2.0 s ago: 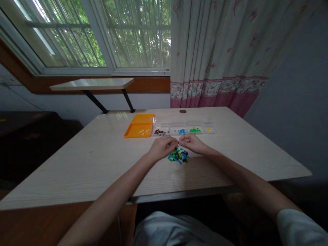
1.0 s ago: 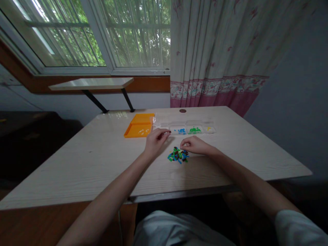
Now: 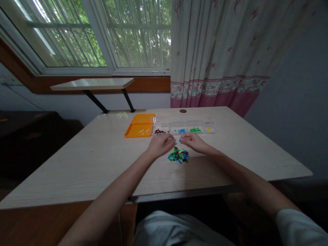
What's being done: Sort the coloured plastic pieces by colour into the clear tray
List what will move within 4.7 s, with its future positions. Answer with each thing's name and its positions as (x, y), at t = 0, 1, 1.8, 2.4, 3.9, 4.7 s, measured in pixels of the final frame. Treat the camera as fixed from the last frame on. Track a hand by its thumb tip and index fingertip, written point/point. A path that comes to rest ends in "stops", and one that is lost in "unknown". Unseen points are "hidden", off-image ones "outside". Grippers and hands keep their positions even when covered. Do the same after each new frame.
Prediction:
small blue plastic piece: (180, 141) (178, 141) (186, 133) (184, 129) hidden hidden
small green plastic piece: hidden hidden hidden (177, 145) (189, 131) (194, 128)
left hand: (174, 142)/(173, 139) (177, 143)/(177, 142) (171, 162)/(173, 161) (178, 147)/(175, 149) (172, 157)/(172, 155) (168, 155)/(170, 154)
right hand: (180, 140)/(181, 142) (181, 143)/(179, 140) (187, 135)/(185, 133) (186, 132)/(184, 130) (190, 133)/(188, 130) (196, 129)/(195, 127)

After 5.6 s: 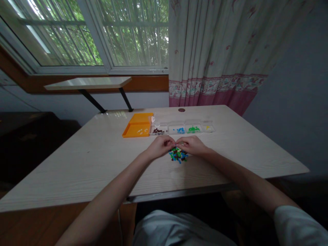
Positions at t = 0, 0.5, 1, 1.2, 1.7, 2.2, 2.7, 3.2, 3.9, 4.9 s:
small blue plastic piece: (175, 143) (176, 141) (184, 131) (184, 129) hidden hidden hidden hidden hidden hidden
small blue plastic piece: hidden hidden hidden hidden hidden (175, 142) (175, 143) (175, 143) (184, 131) (184, 128)
left hand: (175, 145)/(174, 146) (174, 143)/(173, 144) (166, 152)/(168, 151) (166, 151)/(168, 152) (167, 149)/(168, 149) (174, 143)/(173, 145) stops
right hand: (177, 146)/(176, 144) (179, 142)/(178, 141) (185, 133)/(183, 132) (185, 131)/(184, 130) (182, 134)/(180, 132) (177, 143)/(175, 142) (177, 145)/(177, 143) (177, 145)/(176, 143) (185, 132)/(184, 132) (185, 128)/(185, 128)

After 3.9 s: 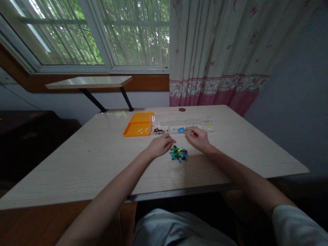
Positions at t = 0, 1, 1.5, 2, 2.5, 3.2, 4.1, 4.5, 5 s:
small yellow plastic piece: hidden hidden hidden (178, 137) (178, 138) (182, 134) (183, 132) (193, 128) (201, 125)
left hand: (172, 144)/(176, 142) (174, 143)/(174, 144) (174, 141)/(175, 142) (176, 137)/(177, 138) (176, 139)/(176, 138) (173, 144)/(175, 144) (173, 146)/(176, 146) stops
right hand: (186, 132)/(184, 131) (185, 128)/(185, 127) (181, 137)/(180, 136) (178, 139)/(178, 138) (178, 140)/(177, 139) (183, 135)/(181, 134) (185, 134)/(183, 133) (195, 129)/(193, 128) (203, 127)/(202, 126)

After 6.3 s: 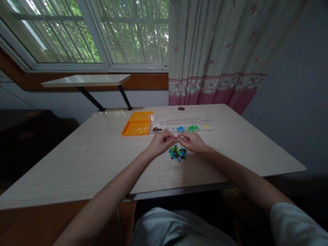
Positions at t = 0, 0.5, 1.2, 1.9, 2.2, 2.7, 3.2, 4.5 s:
small brown plastic piece: (176, 138) (173, 132) (155, 126) hidden hidden hidden hidden hidden
small blue plastic piece: hidden hidden hidden hidden (176, 140) (176, 138) (184, 129) hidden
left hand: (176, 140)/(176, 139) (172, 134)/(172, 133) (154, 127)/(154, 127) (176, 142)/(176, 141) (174, 140)/(175, 140) (175, 140)/(175, 140) (175, 146)/(178, 146) (173, 138)/(175, 138)
right hand: (178, 140)/(178, 139) (176, 144)/(177, 143) (178, 142)/(178, 142) (178, 141)/(177, 140) (178, 140)/(177, 139) (178, 140)/(178, 139) (185, 131)/(184, 130) (177, 139)/(176, 137)

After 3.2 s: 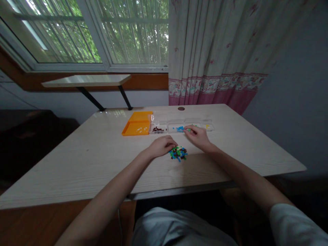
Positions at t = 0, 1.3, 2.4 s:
left hand: (175, 146)/(178, 146) (173, 138)/(175, 138) (176, 139)/(175, 139)
right hand: (185, 131)/(184, 130) (177, 139)/(176, 137) (179, 139)/(178, 139)

